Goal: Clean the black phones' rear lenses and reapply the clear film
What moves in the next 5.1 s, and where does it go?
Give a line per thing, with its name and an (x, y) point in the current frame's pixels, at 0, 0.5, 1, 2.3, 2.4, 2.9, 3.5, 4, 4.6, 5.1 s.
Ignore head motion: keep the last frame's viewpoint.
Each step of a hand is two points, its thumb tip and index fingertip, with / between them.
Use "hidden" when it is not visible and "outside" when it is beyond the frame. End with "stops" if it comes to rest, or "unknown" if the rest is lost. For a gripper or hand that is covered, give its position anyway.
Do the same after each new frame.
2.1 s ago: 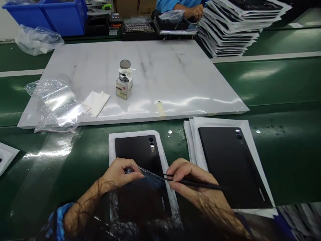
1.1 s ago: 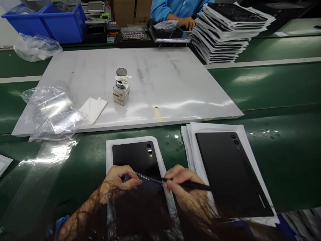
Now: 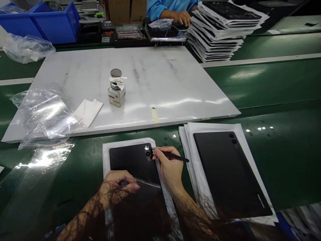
black tweezers: (171, 155) (171, 156) (171, 156) (183, 170) (185, 186) (187, 187) (184, 175) (172, 161) (172, 162) (162, 169)
right hand: (153, 145)/(160, 151) (153, 146)/(159, 152) (153, 147)/(159, 153) (165, 166)/(170, 168) (165, 183)/(171, 185) (163, 183)/(169, 190) (163, 169)/(167, 173) (155, 152)/(160, 158) (155, 151)/(158, 157) (154, 159)/(144, 156)

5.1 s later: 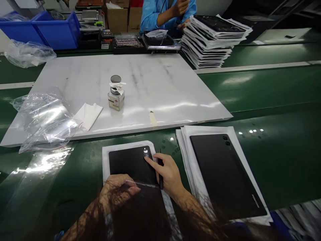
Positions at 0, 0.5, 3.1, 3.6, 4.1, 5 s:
black tweezers: (161, 171) (158, 167) (227, 123) (130, 89) (142, 98) (167, 177)
clear film sheet: (137, 208) (138, 207) hidden hidden (138, 196) (145, 209)
small white wipe: (118, 85) (118, 85) (118, 85) (118, 87) (123, 90) (150, 162)
right hand: (153, 161)/(143, 158) (155, 156)/(141, 151) (203, 106)/(200, 115) (120, 86)/(118, 90) (128, 92)/(126, 97) (151, 156)/(147, 161)

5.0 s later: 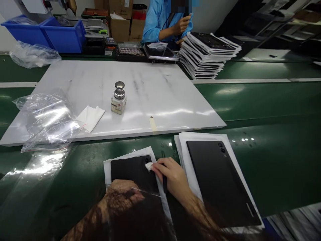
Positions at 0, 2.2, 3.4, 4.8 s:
black tweezers: (165, 181) (179, 197) (173, 203) (171, 166)
clear film sheet: (143, 213) (135, 213) (137, 218) (136, 213)
small white wipe: (149, 165) (122, 89) stops
right hand: (150, 159)/(146, 164) (171, 185)/(152, 176) (145, 194)/(149, 203) (155, 158)/(160, 163)

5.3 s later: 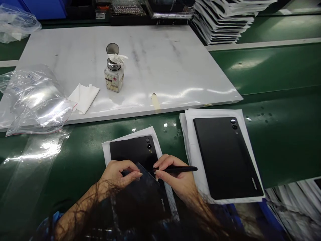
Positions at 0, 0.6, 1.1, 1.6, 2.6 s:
black tweezers: (175, 169) (181, 162) (175, 152) (180, 154) (167, 159)
right hand: (154, 169)/(158, 172) (161, 155)/(166, 161) (156, 144)/(162, 151) (163, 145)/(162, 148) (163, 148)/(148, 140)

